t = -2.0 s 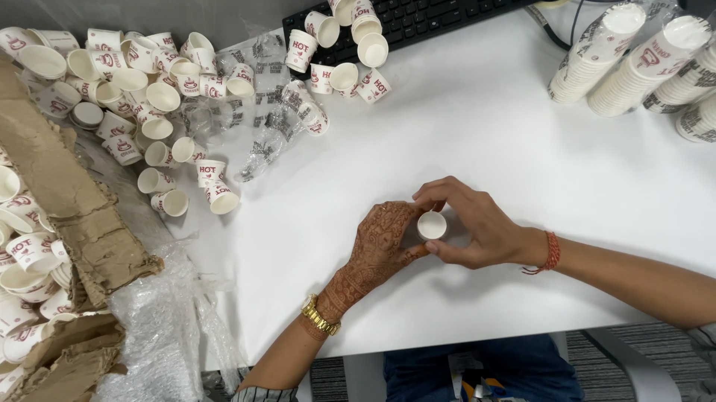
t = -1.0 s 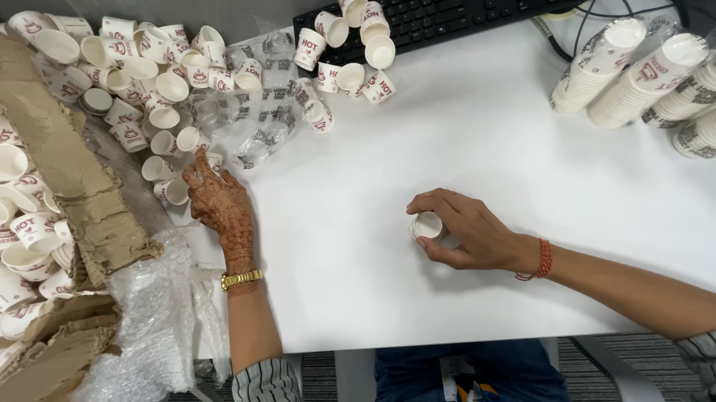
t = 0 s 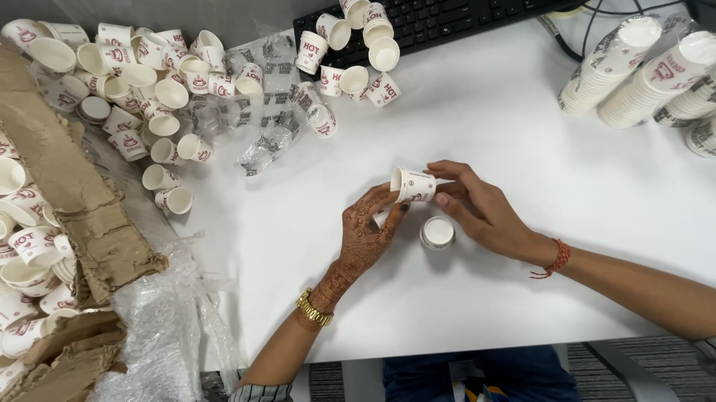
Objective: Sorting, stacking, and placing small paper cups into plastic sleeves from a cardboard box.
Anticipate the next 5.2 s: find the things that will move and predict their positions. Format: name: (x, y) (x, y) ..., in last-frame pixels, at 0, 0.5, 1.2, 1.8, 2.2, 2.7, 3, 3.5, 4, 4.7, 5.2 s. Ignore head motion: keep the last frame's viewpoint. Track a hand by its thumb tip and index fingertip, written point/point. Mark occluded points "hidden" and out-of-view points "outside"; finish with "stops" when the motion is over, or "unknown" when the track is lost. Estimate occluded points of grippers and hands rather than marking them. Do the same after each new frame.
white printed paper cup: (383, 216) (377, 214) (370, 212) (366, 207) (363, 204) (415, 223) (416, 221) (412, 222) hidden hidden hidden
white printed paper cup: (409, 185) (407, 185) (390, 181) (426, 212) (432, 214) hidden hidden hidden hidden hidden hidden
white printed paper cup: (420, 186) (435, 178) (425, 233) hidden hidden hidden hidden hidden hidden hidden hidden
white printed paper cup: (311, 53) (311, 53) (311, 53) (311, 53) (311, 53) (311, 53) (311, 53) (311, 53) (311, 53) (303, 58) (304, 83)
white printed paper cup: (332, 31) (332, 31) (332, 31) (332, 31) (332, 31) (332, 31) (332, 31) (332, 31) (332, 31) (324, 37) (332, 52)
white printed paper cup: (383, 89) (383, 89) (383, 89) (383, 89) (383, 89) (383, 89) (383, 89) (383, 89) (383, 89) (383, 89) (349, 123)
left hand: (402, 205)/(400, 190) (408, 212)/(409, 199) (386, 199)/(384, 186) (414, 234)/(417, 212) (373, 200)/(372, 178) (419, 233)/(402, 221) (423, 240)/(420, 215) (359, 174)/(357, 161) (324, 97)/(308, 80) (303, 59)/(299, 35) (321, 85)/(306, 58)
right hand: (439, 201)/(429, 171) (446, 190)/(443, 162) (429, 252)/(420, 230) (436, 234)/(447, 194) (447, 224)/(442, 197) (429, 247)/(429, 202) (427, 248)/(422, 194) (428, 223)/(425, 179) (366, 70)/(390, 20) (313, 31)/(325, 13) (325, 77)/(331, 61)

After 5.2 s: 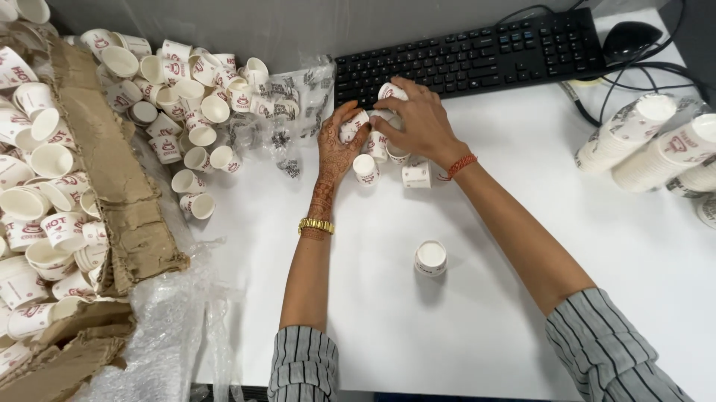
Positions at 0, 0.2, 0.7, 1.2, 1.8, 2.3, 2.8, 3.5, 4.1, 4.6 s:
white printed paper cup: (354, 125) (354, 126) (358, 126) (339, 122) (390, 199) (432, 268) (437, 275) (446, 277) hidden hidden
white printed paper cup: (385, 102) (387, 107) (392, 121) (382, 103) (450, 97) (477, 118) (473, 127) (435, 153) (439, 258) (437, 272)
white printed paper cup: (416, 175) (405, 246) stops
white printed paper cup: hidden hidden (439, 160) (447, 186) stops
white printed paper cup: hidden hidden hidden hidden (445, 121) (469, 143) stops
left hand: (366, 128)/(355, 102) (366, 130)/(356, 107) (362, 120)/(361, 109) (338, 111)/(338, 106) (397, 227)/(400, 176) (431, 283)/(443, 250) (430, 301)/(454, 241) (436, 196)/(419, 146) (423, 239)/(428, 196) (401, 250)/(400, 211)
right hand: (373, 123)/(379, 108) (377, 110)/(380, 99) (381, 128)/(380, 115) (398, 108)/(398, 101) (454, 97)/(469, 91) (480, 111)/(494, 103) (482, 126)/(495, 113) (453, 161)/(460, 144) (455, 288)/(428, 234) (460, 286)/(422, 256)

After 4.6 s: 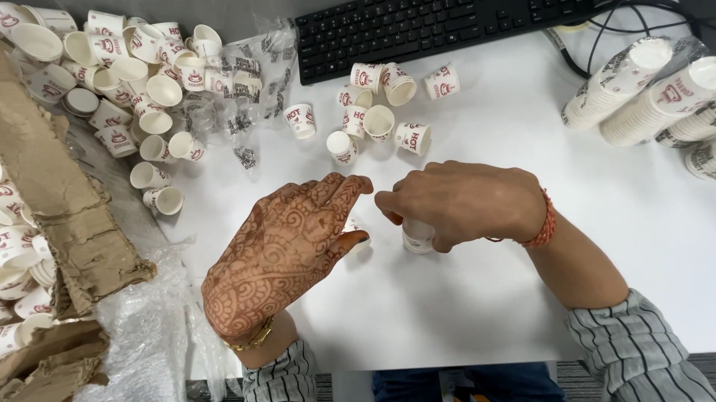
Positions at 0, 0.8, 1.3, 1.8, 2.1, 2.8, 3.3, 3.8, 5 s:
white printed paper cup: (357, 237) (335, 237) (419, 231) hidden hidden hidden hidden hidden hidden
white printed paper cup: (413, 137) (404, 142) (433, 140) (418, 226) (413, 225) (411, 226) hidden hidden hidden
white printed paper cup: (341, 147) (341, 147) (341, 147) (341, 147) (341, 147) (340, 144) (342, 139) (423, 229) hidden
white printed paper cup: (379, 122) (379, 122) (379, 122) (379, 122) (379, 122) (379, 122) (384, 127) (422, 120) (417, 230)
white printed paper cup: (355, 121) (355, 121) (355, 121) (355, 121) (355, 121) (355, 121) (355, 121) (355, 121) (353, 140)
left hand: (374, 212)/(370, 171) (338, 250)/(330, 214) (418, 250)/(427, 212) (417, 257)/(416, 204) (408, 262)/(415, 212) (354, 160)/(345, 124) (361, 157)/(343, 130) (424, 250)/(422, 208) (361, 165)/(344, 135)
right hand: (439, 245)/(399, 217) (409, 158)/(416, 117) (433, 166)/(425, 106) (441, 243)/(391, 202) (437, 239)/(389, 206) (440, 200)/(414, 153) (395, 159)/(374, 116) (427, 140)/(416, 103) (435, 230)/(420, 196)

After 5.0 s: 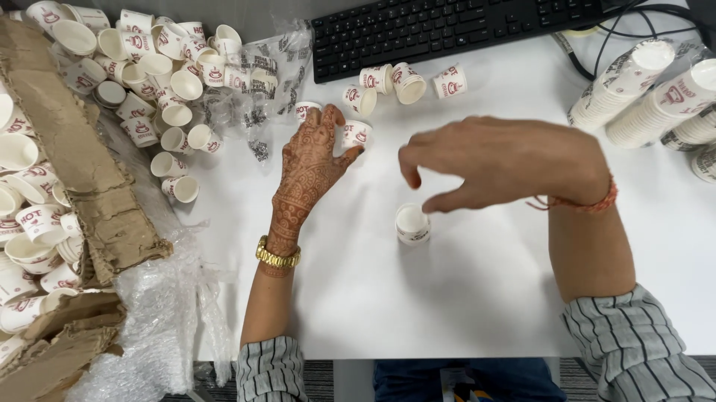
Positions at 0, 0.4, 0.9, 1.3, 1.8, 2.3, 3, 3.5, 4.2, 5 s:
white printed paper cup: (355, 135) (353, 140) (408, 220) (410, 226) hidden hidden hidden hidden hidden hidden
white printed paper cup: (450, 82) (445, 87) (461, 93) (437, 116) (416, 216) (403, 236) (411, 228) hidden hidden hidden
white printed paper cup: (307, 112) (307, 112) (307, 112) (307, 112) (307, 112) (313, 122) (331, 123) (412, 227) (408, 231) hidden
white printed paper cup: (408, 84) (408, 84) (408, 84) (408, 84) (408, 84) (408, 84) (398, 85) (393, 85) (367, 144) (348, 186)
left hand: (362, 160)/(346, 131) (356, 161)/(348, 117) (412, 233)/(401, 201) (415, 257)/(404, 205) (362, 239)/(340, 165) (342, 159)/(318, 108) (336, 135)/(324, 98) (418, 241)/(421, 204) (364, 157)/(341, 121) (366, 200)/(330, 160)
right hand: (429, 221)/(416, 189) (456, 106)/(456, 60) (461, 118)/(449, 91) (418, 149)/(414, 109) (421, 250)/(389, 217) (413, 232)/(406, 218) (381, 117)/(378, 72) (392, 105)/(394, 71) (374, 190)/(357, 121) (427, 240)/(397, 212)

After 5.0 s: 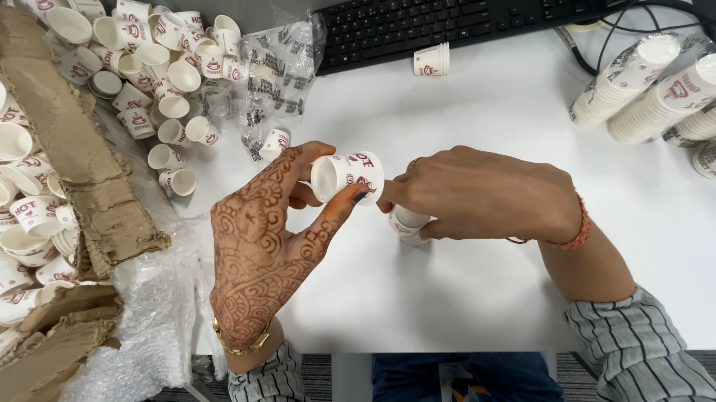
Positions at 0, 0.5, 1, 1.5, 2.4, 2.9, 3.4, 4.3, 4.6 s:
white printed paper cup: (275, 144) (275, 144) (278, 140) (307, 130) (414, 204) (418, 212) hidden hidden hidden
white printed paper cup: (347, 179) (411, 218) (413, 213) hidden hidden hidden hidden hidden hidden
white printed paper cup: (431, 60) (431, 60) (431, 60) (424, 66) (420, 55) (379, 111) (324, 120) (367, 147) (335, 153)
white printed paper cup: hidden hidden hidden hidden hidden (380, 106) (418, 171) (417, 214) hidden
white printed paper cup: hidden hidden hidden hidden hidden hidden hidden (397, 152) (401, 198)
left hand: (366, 193)/(329, 153) (426, 235)/(400, 195) (311, 150)/(282, 117) (321, 147)/(301, 119) (427, 229)/(421, 189) (405, 154)/(365, 81) (356, 130)/(327, 96) (397, 167)/(367, 124) (358, 162)/(322, 128)
right hand: (429, 234)/(398, 206) (469, 214)/(453, 132) (462, 178)/(454, 112) (424, 91)/(417, 47) (410, 87)/(423, 38) (378, 154)/(365, 72) (424, 201)/(396, 143) (389, 199)/(394, 126) (415, 229)/(407, 169)

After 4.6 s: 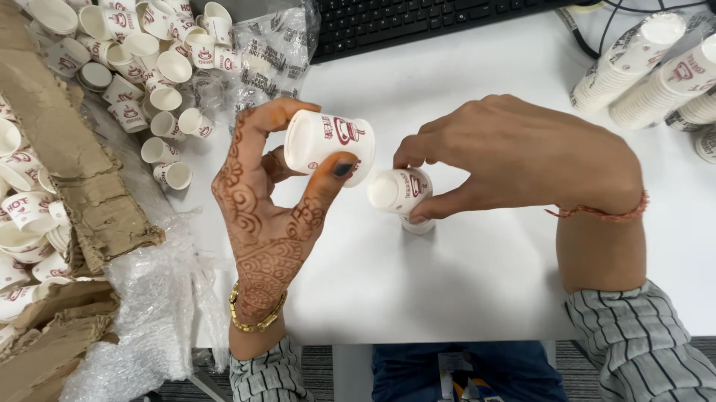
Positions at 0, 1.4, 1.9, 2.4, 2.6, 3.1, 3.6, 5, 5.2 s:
stack of paper cups: (417, 219) (417, 219) (417, 219) (417, 219) (417, 219) (417, 219) (417, 219) (438, 205) (441, 209)
white printed paper cup: (329, 145) (409, 211) (409, 211) hidden hidden hidden hidden hidden hidden
clear printed plastic sleeve: (215, 92) (194, 99) (168, 38) (342, 43) (353, 48) (445, 67) (437, 179) (427, 193) (430, 199)
left hand: (354, 154)/(316, 119) (240, 133)/(189, 91) (195, 69)/(162, 41) (334, 124)/(322, 106) (382, 146)/(327, 94) (374, 135)/(356, 122) (405, 212)/(406, 207) (430, 246)/(439, 237) (435, 260)/(449, 253)
right hand: (413, 222)/(406, 161) (465, 195)/(451, 118) (457, 183)/(452, 106) (365, 133)/(383, 81) (389, 109)/(396, 95) (432, 135)/(451, 101) (461, 224)/(467, 220) (449, 236)/(460, 197) (468, 247)/(445, 192)

